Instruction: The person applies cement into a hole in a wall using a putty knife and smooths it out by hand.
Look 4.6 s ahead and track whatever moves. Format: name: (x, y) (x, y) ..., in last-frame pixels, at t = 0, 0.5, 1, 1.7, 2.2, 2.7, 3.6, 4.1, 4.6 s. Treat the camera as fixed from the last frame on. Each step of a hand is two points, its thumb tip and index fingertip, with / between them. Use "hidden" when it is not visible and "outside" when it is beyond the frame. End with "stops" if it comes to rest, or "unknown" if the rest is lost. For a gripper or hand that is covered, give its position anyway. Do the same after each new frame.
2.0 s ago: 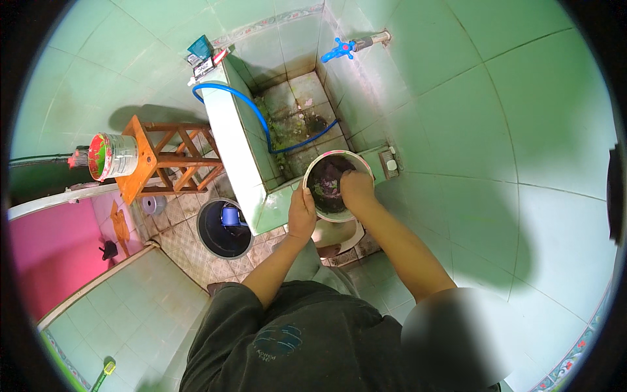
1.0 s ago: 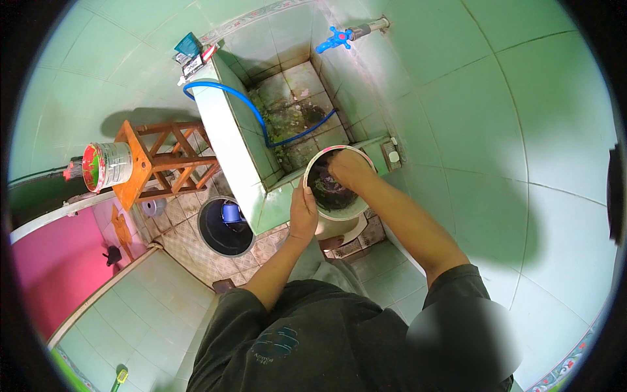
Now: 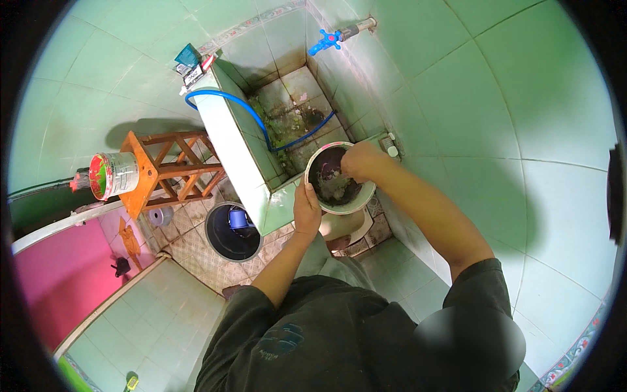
putty knife with dark handle: (342, 177) (388, 185) (527, 306) hidden hidden hidden hidden hidden hidden
left hand: (309, 185)/(308, 173) (294, 179)/(298, 173) (345, 163)/(334, 144) (450, 253)/(451, 251) (438, 252)/(440, 238) (435, 251)/(433, 238) (441, 270)/(440, 254) (429, 268)/(427, 253) (424, 262)/(420, 254)
right hand: (354, 173)/(354, 171) (399, 196)/(389, 187) (508, 326)/(525, 307) unknown

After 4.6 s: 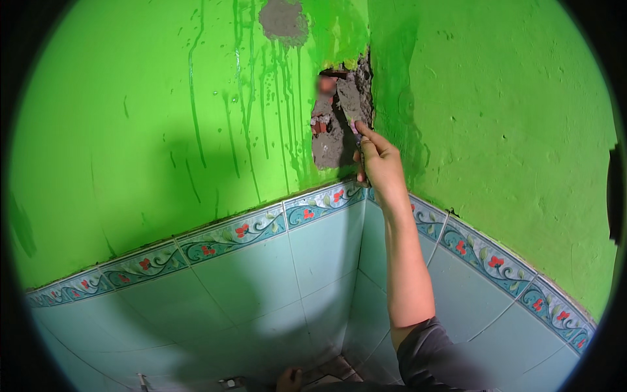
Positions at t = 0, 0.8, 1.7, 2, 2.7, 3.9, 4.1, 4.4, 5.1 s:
putty knife with dark handle: (354, 127) (351, 137) (342, 113) (343, 121) (337, 132) (349, 146) (349, 150) (346, 157) (358, 175)
left hand: (299, 371)/(298, 371) (309, 373)/(307, 369) (305, 373)/(302, 370) (306, 373)/(302, 369) (307, 374)/(304, 371) (304, 376)/(301, 374) (305, 375)/(303, 374) (308, 376)/(305, 373) (312, 377)/(309, 371)
right hand: (364, 138)/(357, 125) (364, 153)/(353, 142) (350, 131)/(346, 116) (352, 141)/(344, 128) (346, 149)/(341, 131) (361, 169)/(354, 150) (358, 178)/(353, 153) (357, 183)/(354, 156) (369, 196)/(362, 175)

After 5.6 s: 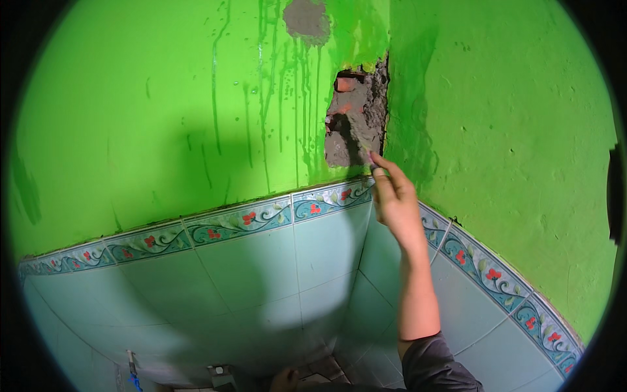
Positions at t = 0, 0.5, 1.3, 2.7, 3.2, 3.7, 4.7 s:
putty knife with dark handle: (368, 157) (344, 159) (352, 157) (355, 182) (376, 168) (352, 158) (351, 156)
left hand: (297, 372)/(291, 368) (300, 371)/(296, 369) (316, 372)/(307, 368) (307, 375)/(303, 371) (309, 375)/(307, 371) (310, 376)/(307, 370) (310, 375)/(300, 369)
right hand: (379, 173)/(371, 159) (348, 181)/(349, 162) (356, 175)/(354, 160) (364, 207)/(362, 184) (384, 187)/(376, 177) (357, 179)/(357, 160) (365, 173)/(361, 158)

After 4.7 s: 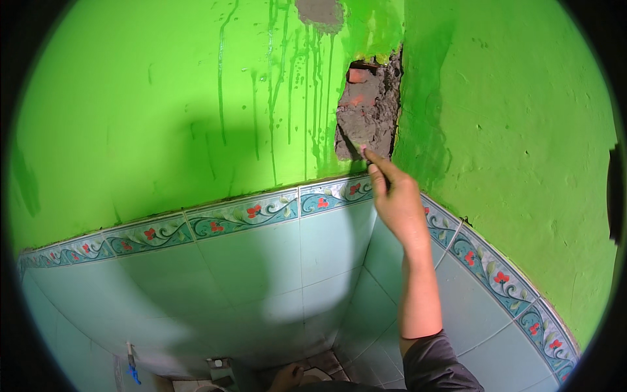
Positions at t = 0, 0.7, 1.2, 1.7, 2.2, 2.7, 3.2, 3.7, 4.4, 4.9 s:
putty knife with dark handle: (362, 150) (381, 158) (383, 156) (382, 146) (389, 142) (396, 141) (388, 156) (389, 168) (353, 160) (379, 178)
right hand: (376, 167)/(372, 153) (393, 163)/(381, 151) (388, 176)/(388, 158) (389, 157)/(386, 146) (398, 151)/(392, 140) (407, 144)/(397, 134) (391, 174)/(391, 157) (390, 188)/(386, 176) (353, 184)/(360, 161) (372, 202)/(376, 184)

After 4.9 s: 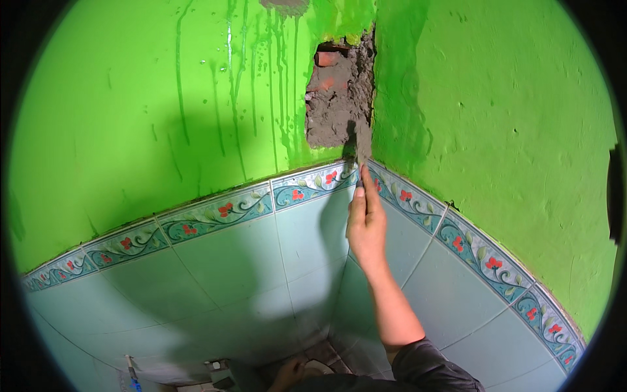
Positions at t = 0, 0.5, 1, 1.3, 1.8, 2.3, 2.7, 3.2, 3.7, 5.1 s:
putty knife with dark handle: (362, 166) (345, 174) (330, 163) (333, 157) (326, 160) (321, 146) (311, 126) (305, 126) (293, 137) (321, 126)
left hand: (304, 370)/(302, 363) (307, 363)/(302, 359) (301, 365)/(298, 363) (305, 365)/(300, 362) (299, 366)/(297, 364) (298, 366)/(296, 364) (297, 367)/(294, 363) (292, 368)/(290, 367) stops
right hand: (355, 192)/(358, 172) (340, 204)/(347, 177) (328, 190)/(334, 163) (334, 183)/(339, 157) (324, 184)/(327, 161) (318, 167)/(326, 145) (297, 144)/(316, 126) (289, 144)/(309, 128) (274, 158)/(298, 137) (306, 148)/(342, 127)

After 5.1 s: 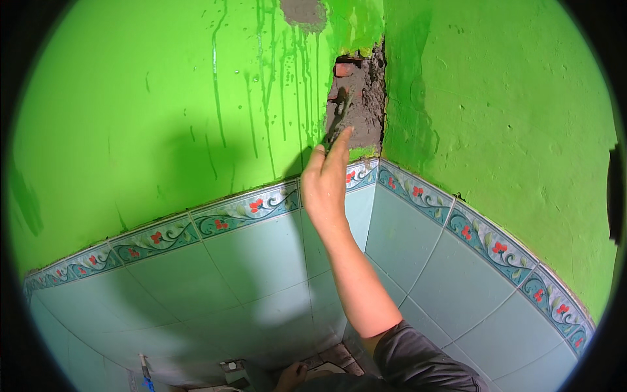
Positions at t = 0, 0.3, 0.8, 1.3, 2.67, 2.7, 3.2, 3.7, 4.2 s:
putty knife with dark handle: (335, 128) (323, 122) (313, 136) (353, 149) (348, 144) (344, 143) (344, 169) (322, 171) (356, 162)
left hand: (306, 368)/(304, 367) (301, 367)/(299, 364) (301, 366)/(297, 365) (308, 364)/(304, 361) (318, 367)/(309, 373) (318, 368)/(308, 374) (319, 365)/(317, 363) stops
right hand: (322, 148)/(354, 129) (300, 144)/(330, 127) (295, 160)/(318, 143) (330, 181)/(349, 153) (340, 182)/(352, 151) (336, 180)/(350, 147) (335, 205)/(344, 169) (307, 203)/(325, 172) (334, 191)/(350, 165)

